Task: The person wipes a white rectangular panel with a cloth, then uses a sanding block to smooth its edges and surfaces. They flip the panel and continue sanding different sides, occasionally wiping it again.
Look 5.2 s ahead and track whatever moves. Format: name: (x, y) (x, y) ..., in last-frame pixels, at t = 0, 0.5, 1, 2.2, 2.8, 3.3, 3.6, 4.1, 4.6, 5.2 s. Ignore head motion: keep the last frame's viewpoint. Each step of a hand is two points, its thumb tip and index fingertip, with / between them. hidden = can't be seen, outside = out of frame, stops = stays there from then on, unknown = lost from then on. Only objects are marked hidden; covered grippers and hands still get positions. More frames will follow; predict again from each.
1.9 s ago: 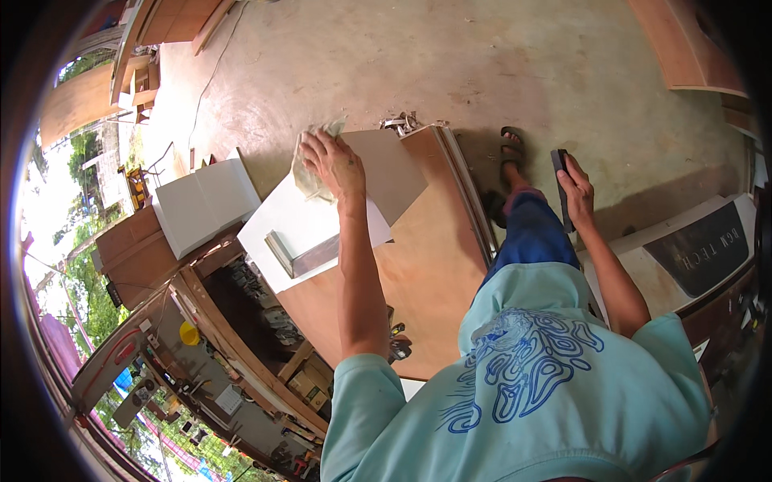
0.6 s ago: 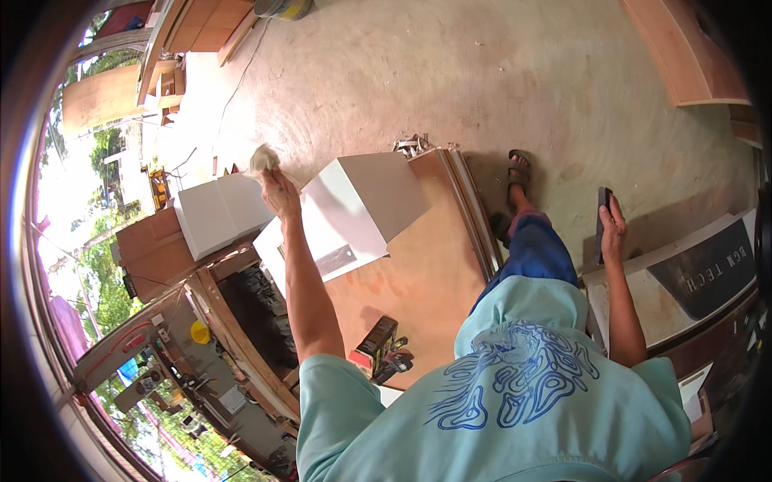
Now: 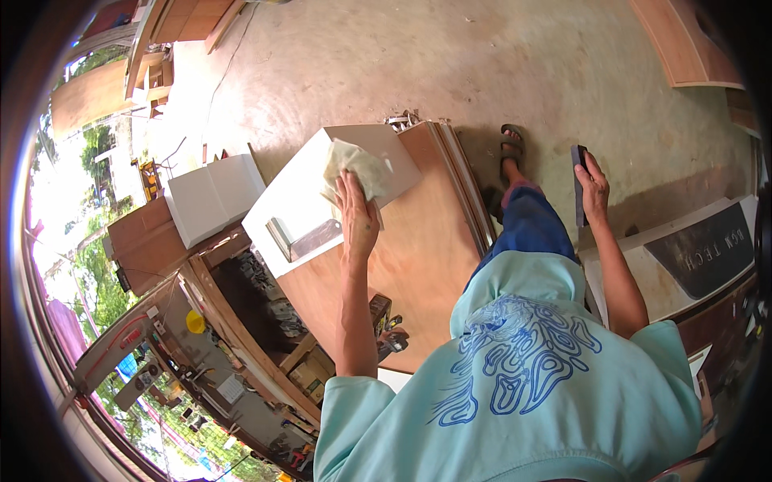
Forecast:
cream wiping cloth: (355, 174) (315, 163) (319, 169) (317, 168) (370, 197) (409, 232) (298, 61) (347, 156) (311, 221) (310, 216)
dark sanding block: (580, 184) (525, 176) (395, 215) (316, 69) (588, 13) outside outside outside (364, 115) (330, 138)
left hand: (369, 201)/(350, 172) (327, 169)/(307, 160) (340, 175)/(318, 167) (340, 174)/(318, 167) (399, 184)/(376, 184) (401, 215)/(407, 202) (291, 81)/(298, 79) (360, 142)/(338, 153) (324, 210)/(316, 228) (319, 204)/(313, 226)
right hand: (579, 167)/(585, 154) (518, 162)/(515, 143) (383, 196)/(381, 174) (297, 54)/(297, 50) outside outside outside outside (356, 118)/(349, 124) (323, 150)/(320, 152)

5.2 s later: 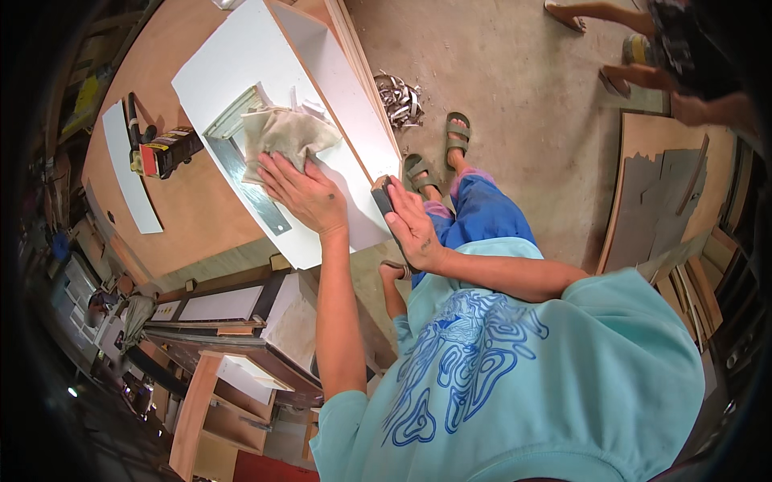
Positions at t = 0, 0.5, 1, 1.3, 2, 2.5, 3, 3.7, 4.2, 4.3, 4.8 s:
cream wiping cloth: (287, 139) (290, 132) (278, 99) (285, 106) (250, 40) (305, 95) (376, 202) (295, 188) (250, 51) (274, 5) outside
dark sanding block: (393, 219) (384, 191) (382, 192) outside (502, 24) (475, 4) (519, 36) (541, 32) outside outside outside
left hand: (307, 158)/(273, 151) (309, 151)/(276, 144) (293, 114)/(265, 100) (300, 125)/(271, 111) (287, 34)/(255, 24) (343, 100)/(313, 85) (398, 203)/(371, 201) (311, 190)/(292, 196) (258, 69)/(276, 45) (246, 27)/(262, 2) (198, 24)/(208, 8)
right hand: (382, 200)/(382, 169) (378, 179)/(379, 152) (373, 171)/(375, 143) outside (487, 7)/(492, 1) outside (507, 15)/(504, 5) (533, 4)/(523, 9) outside outside outside

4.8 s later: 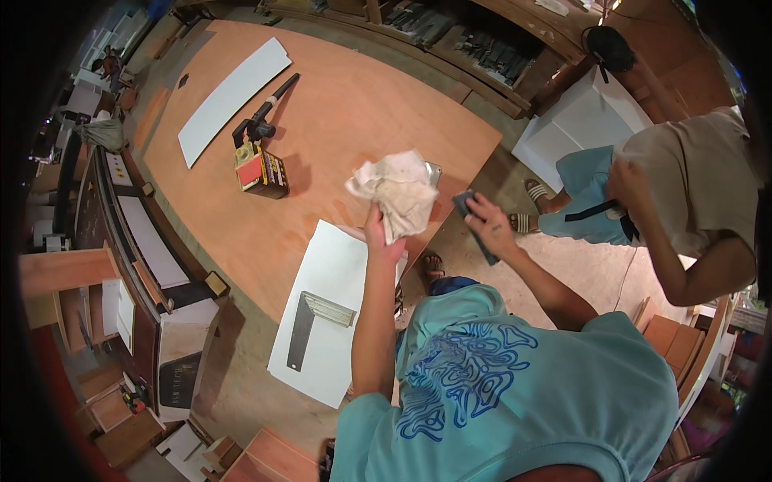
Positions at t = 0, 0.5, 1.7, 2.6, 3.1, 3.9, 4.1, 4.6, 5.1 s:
cream wiping cloth: (394, 190) (413, 193) stops
dark sanding block: (476, 227) (409, 188) (417, 195) stops
metal try square: (308, 317) (308, 317) (299, 233) (296, 270) (296, 258) (408, 301) (426, 319) (425, 344) (393, 358)
white laminated panel box: (328, 311) (328, 311) (334, 315) (334, 304) (324, 305) (357, 313) (364, 317) (371, 318) (354, 318)
left hand: (372, 203)/(387, 192) (406, 287)/(407, 284) (343, 352)/(343, 336) (343, 331)/(341, 317) (302, 330)/(305, 315) (317, 316)/(327, 307) (329, 309)/(338, 304) (340, 292)/(347, 289) (322, 273)/(325, 268)
right hand: (465, 224)/(465, 202) (412, 197)/(403, 181) (314, 233)/(307, 221) (305, 264)/(299, 248) (305, 251)/(307, 238) (412, 301)/(424, 290) (421, 316)/(430, 303) (419, 337)/(433, 333) (386, 350)/(399, 347)

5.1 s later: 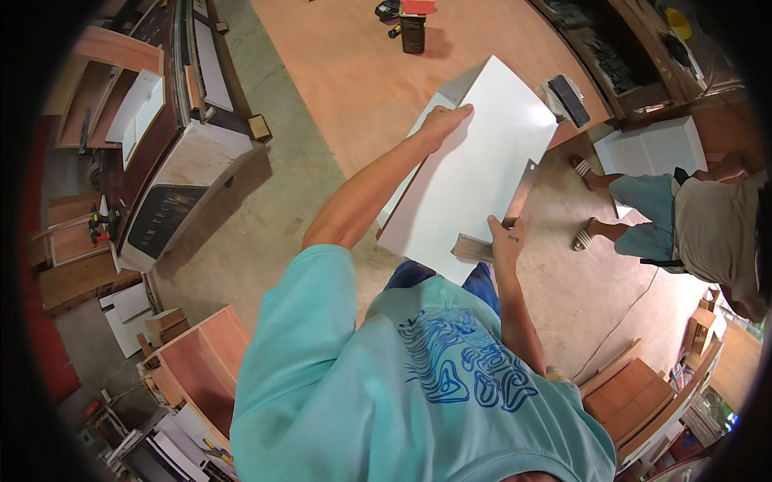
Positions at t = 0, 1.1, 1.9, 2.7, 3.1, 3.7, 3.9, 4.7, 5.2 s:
metal try square: (507, 223) (486, 178) (508, 142) (496, 80) (500, 74) (501, 92) (512, 113) (519, 128) (555, 115)
white laminated panel box: (468, 172) (439, 156) (444, 145) (429, 141) (429, 138) (431, 147) (435, 158) (440, 161) (440, 171)
left hand: (472, 107)/(456, 115) (391, 223)/(377, 203) (381, 230)/(392, 232) (361, 230)/(361, 227) (362, 229)/(363, 226) (362, 230)/(365, 224) (353, 235)/(357, 229) (341, 231)/(346, 226) (352, 230)/(349, 231)
right hand: (492, 217)/(502, 222) (465, 180)/(482, 172) (500, 152)/(511, 138) (498, 85)/(498, 89) (506, 85)/(502, 81) (504, 99)/(502, 95) (516, 120)/(516, 119) (532, 149)/(529, 146) (544, 128)/(548, 125)

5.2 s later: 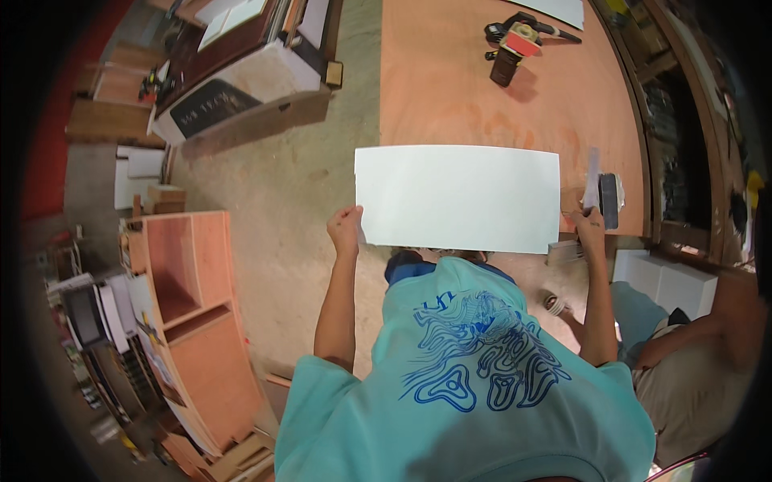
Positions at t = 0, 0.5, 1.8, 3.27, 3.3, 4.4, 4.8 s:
metal try square: (587, 207) (439, 256) (333, 261) (390, 211) (389, 212) (389, 201) (390, 198)
left hand: (358, 208)/(357, 206) (358, 203)/(359, 199) (320, 286)/(319, 272) (410, 252)/(403, 229) (409, 251)/(401, 228) (398, 247)/(395, 226) (402, 244)/(397, 217)
right hand: (571, 213)/(577, 212) (432, 241)/(423, 250) (226, 419)/(211, 388) (375, 206)/(390, 179) (374, 205)/(388, 176) (376, 199)/(388, 168) (374, 196)/(385, 163)

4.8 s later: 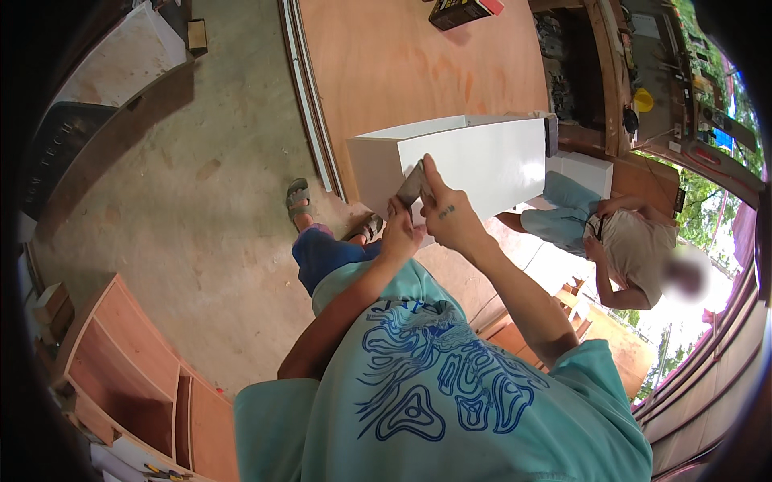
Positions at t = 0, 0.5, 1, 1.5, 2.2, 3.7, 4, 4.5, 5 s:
metal try square: (414, 183) (408, 181) (413, 168) (410, 161) (404, 155) (444, 217) (420, 192) (417, 211) (423, 222)
left hand: (426, 224)/(397, 195) (427, 223)/(400, 200) (424, 208)/(394, 188) (427, 202)/(401, 185) (427, 199)/(403, 187) (375, 133)/(373, 134) (407, 152)/(395, 150) (419, 171)/(390, 153) (421, 183)/(391, 164)
right hand: (431, 195)/(428, 153) (425, 189)/(420, 150) (432, 173)/(430, 134) (433, 165)/(425, 127) (425, 154)/(417, 122) (463, 193)/(454, 189) (443, 182)/(438, 180) (436, 211)/(434, 209) (439, 228)/(438, 226)

